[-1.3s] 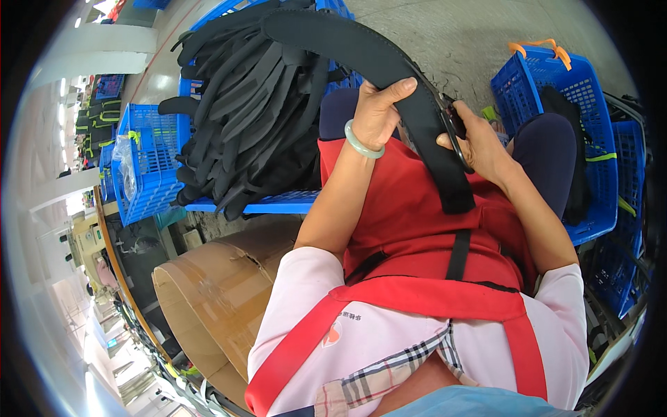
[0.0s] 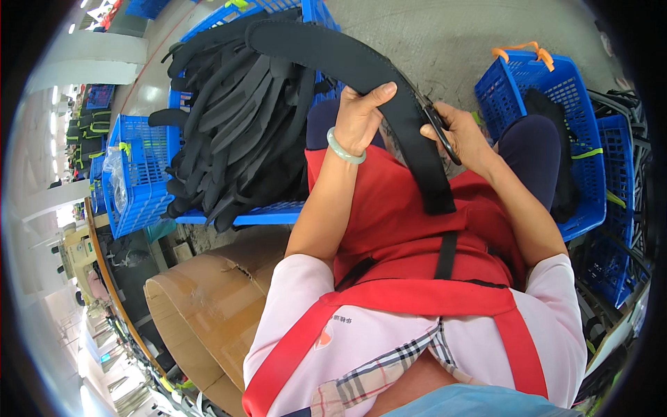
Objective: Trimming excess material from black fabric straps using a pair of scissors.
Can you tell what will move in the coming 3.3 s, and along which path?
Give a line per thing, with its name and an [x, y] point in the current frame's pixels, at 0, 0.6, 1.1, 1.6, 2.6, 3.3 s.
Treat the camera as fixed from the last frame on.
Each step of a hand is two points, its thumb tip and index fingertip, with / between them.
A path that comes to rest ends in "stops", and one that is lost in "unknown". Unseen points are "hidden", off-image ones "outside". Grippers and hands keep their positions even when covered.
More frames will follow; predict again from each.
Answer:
black padded fabric strap: [371, 71] [455, 120] [426, 139] [433, 146] [440, 160] [442, 169]
black scissors: [432, 117] [488, 88] [483, 123] [482, 129] [500, 137] [511, 141]
left hand: [393, 86]/[385, 75] [452, 138]/[442, 135] [427, 97]/[428, 90] [441, 107]/[440, 98] [456, 120]/[459, 115] [468, 136]/[470, 127]
right hand: [418, 130]/[431, 127] [464, 95]/[469, 93] [473, 163]/[488, 131] [477, 166]/[495, 142] [497, 176]/[516, 155] [509, 181]/[531, 153]

